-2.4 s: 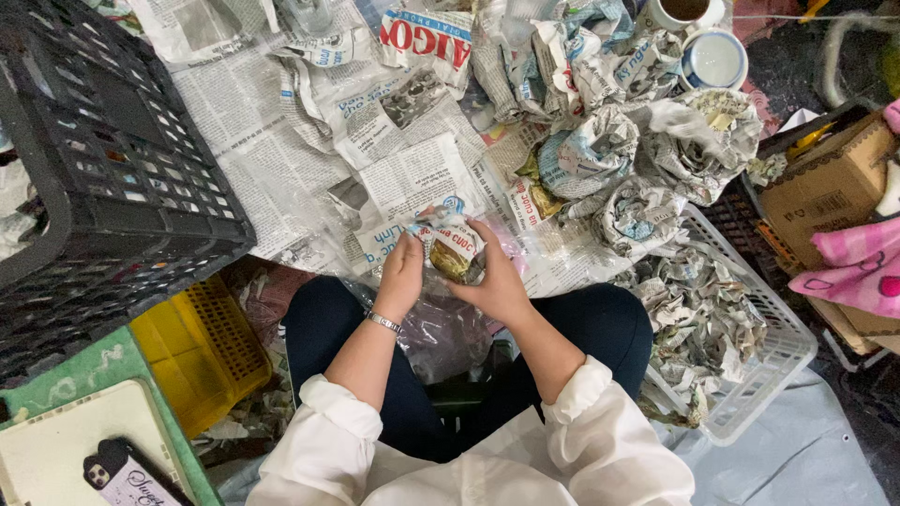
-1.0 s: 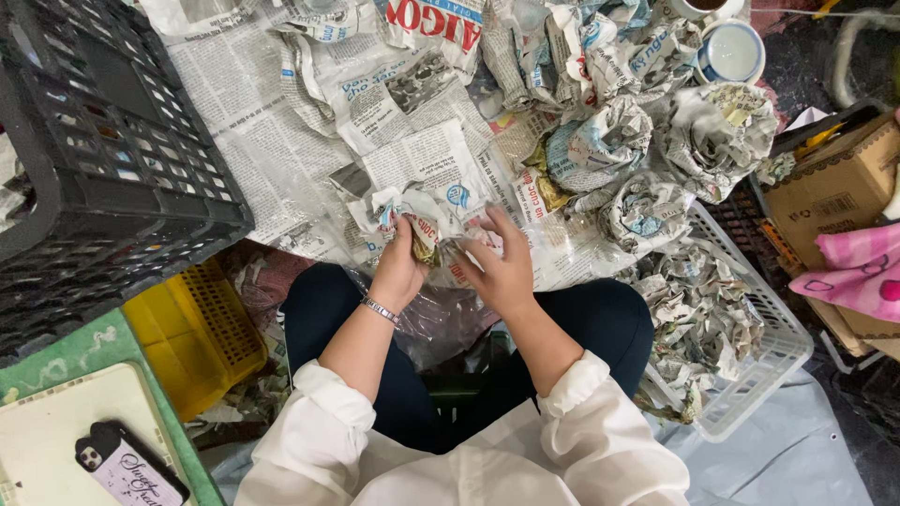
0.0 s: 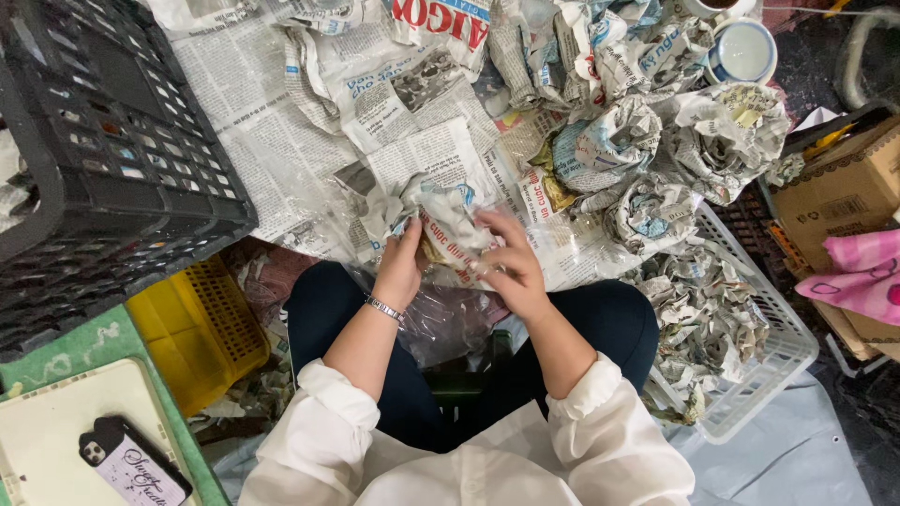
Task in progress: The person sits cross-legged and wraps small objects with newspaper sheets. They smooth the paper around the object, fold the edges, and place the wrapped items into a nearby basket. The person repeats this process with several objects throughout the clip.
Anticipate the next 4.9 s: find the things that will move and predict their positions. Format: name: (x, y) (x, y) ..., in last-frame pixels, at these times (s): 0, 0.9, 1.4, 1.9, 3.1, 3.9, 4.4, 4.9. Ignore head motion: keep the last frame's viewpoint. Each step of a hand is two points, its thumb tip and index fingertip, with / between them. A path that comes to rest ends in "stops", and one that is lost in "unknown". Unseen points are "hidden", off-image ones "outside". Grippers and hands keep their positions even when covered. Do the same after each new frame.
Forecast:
small pink cup: hidden (457, 231) (491, 205) hidden (421, 190) (419, 203) stops
newspaper sheet with red headline: (443, 229) (430, 239) (465, 230) (478, 226) (537, 207) (484, 291) (496, 276) (482, 275)
left hand: (412, 221)/(415, 217) (434, 238)/(443, 211) (404, 225)/(390, 201) (460, 250)/(457, 208) (444, 207)/(405, 169) (439, 296)/(474, 289) (434, 304)/(444, 291) (442, 306)/(455, 272)
right hand: (475, 272)/(475, 265) (472, 261)/(508, 193) (492, 235)/(542, 181) (481, 252)/(512, 189) (588, 250)/(626, 200) (521, 278)/(524, 222) (538, 247)/(562, 218) (537, 245)/(539, 224)

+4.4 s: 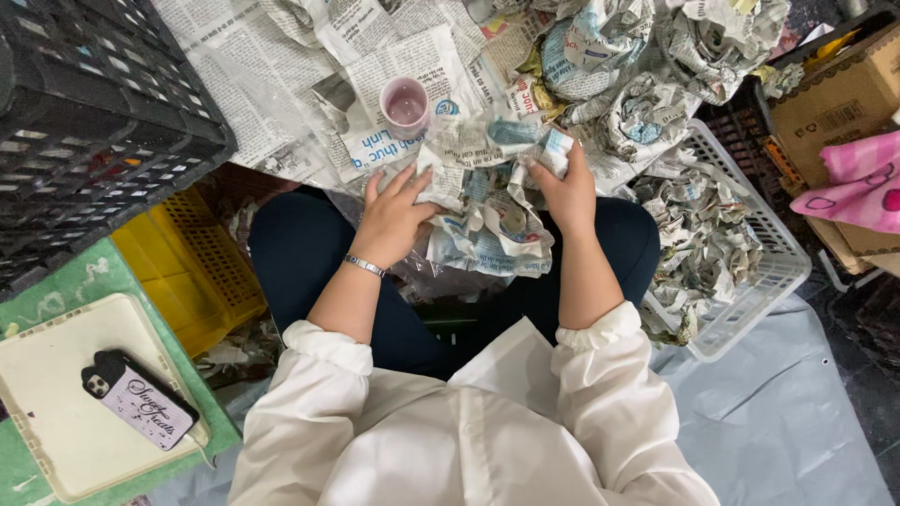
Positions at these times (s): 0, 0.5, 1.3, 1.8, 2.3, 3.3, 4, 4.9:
newspaper sheet with red headline: (488, 197) (473, 194) (477, 182) (474, 191) (475, 187) (498, 170) (498, 169) (494, 182)
left hand: (425, 227)/(436, 212) (433, 222)/(444, 179) (423, 207)/(460, 174) (416, 219)/(433, 208) (440, 218)/(438, 195) (448, 210)/(468, 197) (451, 215)/(451, 213) (424, 228)/(442, 217)
right hand: (531, 166)/(556, 134) (530, 165)/(532, 143) (492, 190)/(513, 145) (518, 169)/(521, 156) (518, 166)/(523, 155) (525, 178)/(551, 155) (499, 209)/(525, 181) (550, 181)/(548, 150)

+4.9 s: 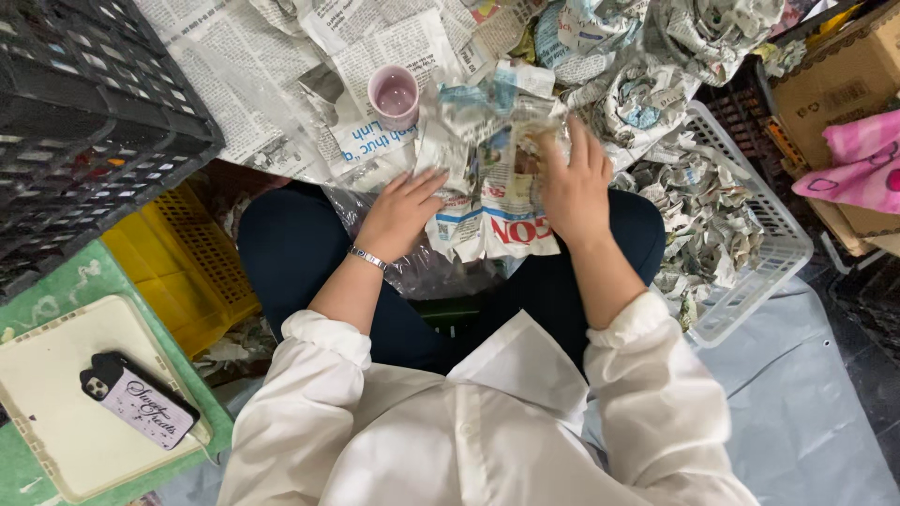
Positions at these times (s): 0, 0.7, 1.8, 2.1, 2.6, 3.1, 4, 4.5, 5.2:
newspaper sheet with red headline: (489, 171) (488, 155) (476, 163) (474, 164) (485, 155) (478, 146) (477, 145) (475, 140) (494, 126)
clear plastic sheet: (422, 264) (422, 264) (422, 264) (422, 264) (422, 264) (422, 264) (422, 264) (422, 264) (399, 180)
left hand: (418, 220)/(436, 208) (414, 210)/(443, 193) (433, 191)/(434, 166) (427, 175)/(410, 190) (436, 172)/(418, 189) (482, 201)/(489, 162) (453, 192)/(448, 148) (446, 207)/(451, 174) (403, 218)/(387, 185)
right hand: (546, 169)/(544, 137) (555, 207)/(513, 181) (527, 224)/(523, 206) (523, 183)/(525, 181) (540, 148)/(546, 168) (527, 147)/(542, 163) (509, 168)/(527, 124) (485, 202)/(469, 172) (535, 176)/(512, 150)

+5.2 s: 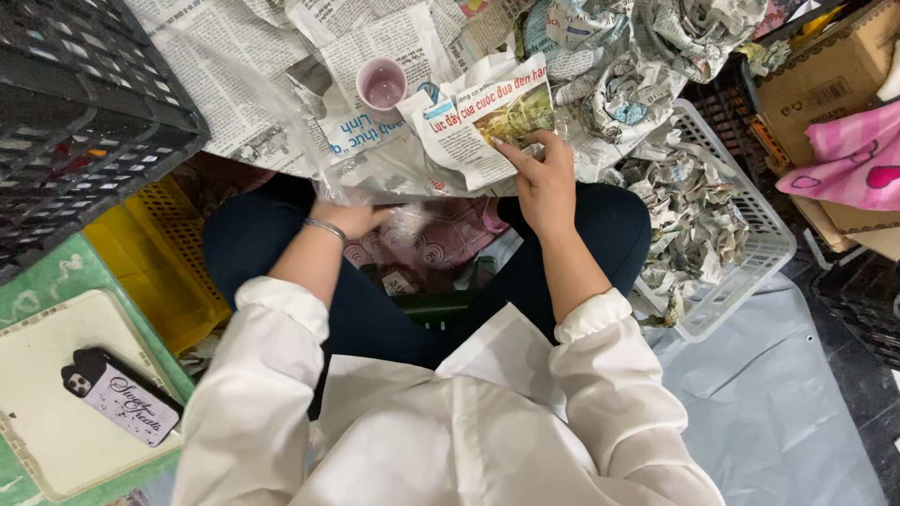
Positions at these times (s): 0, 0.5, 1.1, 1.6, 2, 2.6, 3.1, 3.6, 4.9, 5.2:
newspaper sheet with red headline: (481, 121) (496, 109) (466, 168) (471, 171) (463, 152) (480, 152) (470, 154) (478, 165) (394, 72) (378, 69)
clear plastic sheet: (387, 176) (383, 183) (423, 219) stops
left hand: (393, 216)/(377, 183) (346, 176)/(332, 176) (392, 192)/(413, 153) (421, 196)/(439, 168) (435, 177)/(430, 176) (472, 187)/(472, 143) (454, 181)/(446, 147) (411, 113)/(343, 55) (408, 100)/(360, 60) (403, 98)/(336, 48)
right hand: (523, 171)/(500, 145) (528, 167)/(515, 134) (519, 193)/(491, 177) (493, 210)/(487, 175) (499, 155)/(515, 162) (506, 163)/(497, 127) (485, 210)/(477, 151) (498, 194)/(474, 161) (450, 166)/(436, 137) (562, 89)/(560, 69)

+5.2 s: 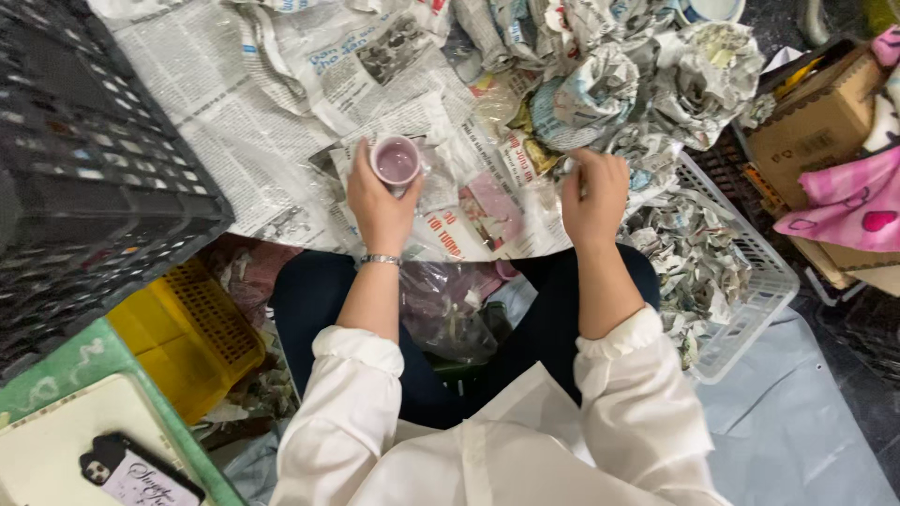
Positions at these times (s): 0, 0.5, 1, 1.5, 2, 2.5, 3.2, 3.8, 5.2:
newspaper sheet with red headline: (398, 152) (404, 175) stops
crumpled newspaper sheet with blue headline: (600, 84) (604, 98) (516, 231) (467, 234) (478, 235) (473, 231) (478, 236) (482, 254) (490, 262)
left hand: (421, 176)/(360, 137) (433, 189)/(366, 151) (468, 275)/(448, 221) (478, 259)/(444, 208) (494, 263)/(462, 208) (469, 240)/(443, 199) (493, 266)/(464, 220) (468, 243)/(470, 218) (478, 247)/(474, 225)
right hand: (572, 167)/(570, 151) (579, 139)/(605, 119) (531, 243)/(539, 245) (487, 261)/(490, 236) (500, 251)/(499, 241) (504, 248)/(509, 243) (497, 264)/(481, 234) (500, 279)/(492, 261) (478, 259)/(490, 206)

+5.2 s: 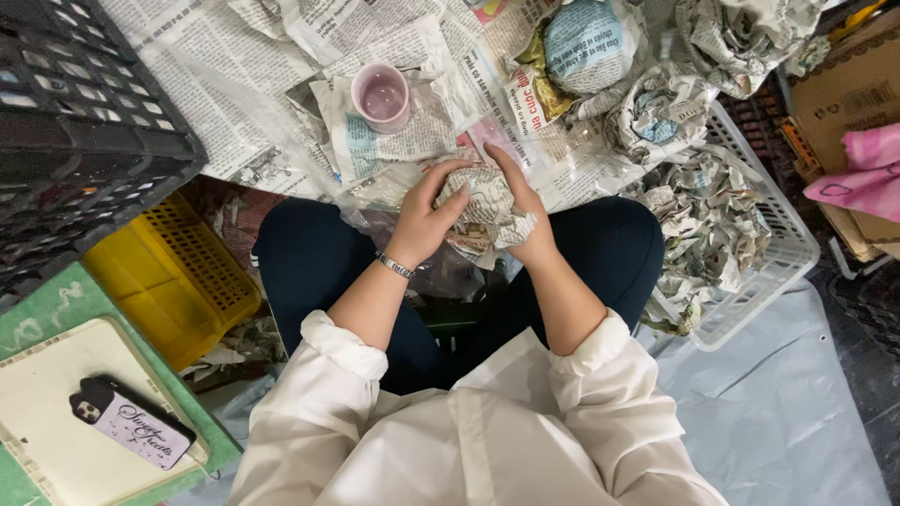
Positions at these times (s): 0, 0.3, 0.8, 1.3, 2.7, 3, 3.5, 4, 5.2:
crumpled newspaper sheet with blue headline: (482, 209) (483, 203) (471, 203) (469, 197) (456, 223) (451, 221) (504, 202) (575, 303) (572, 336)
left hand: (469, 191)/(467, 166) (448, 174)/(454, 156) (416, 170)/(437, 165) (408, 176)/(430, 168) (382, 208)/(400, 202) (389, 212)/(401, 205) (425, 206)/(459, 197) (525, 332)/(508, 270) (508, 356)/(532, 314)
right hand: (470, 205)/(487, 145) (493, 204)/(512, 140) (519, 191)/(520, 154) (497, 219)/(498, 196) (504, 101)/(516, 82) (495, 104)/(502, 83) (502, 351)/(543, 305) (586, 362)/(605, 335) (591, 405)/(601, 393)

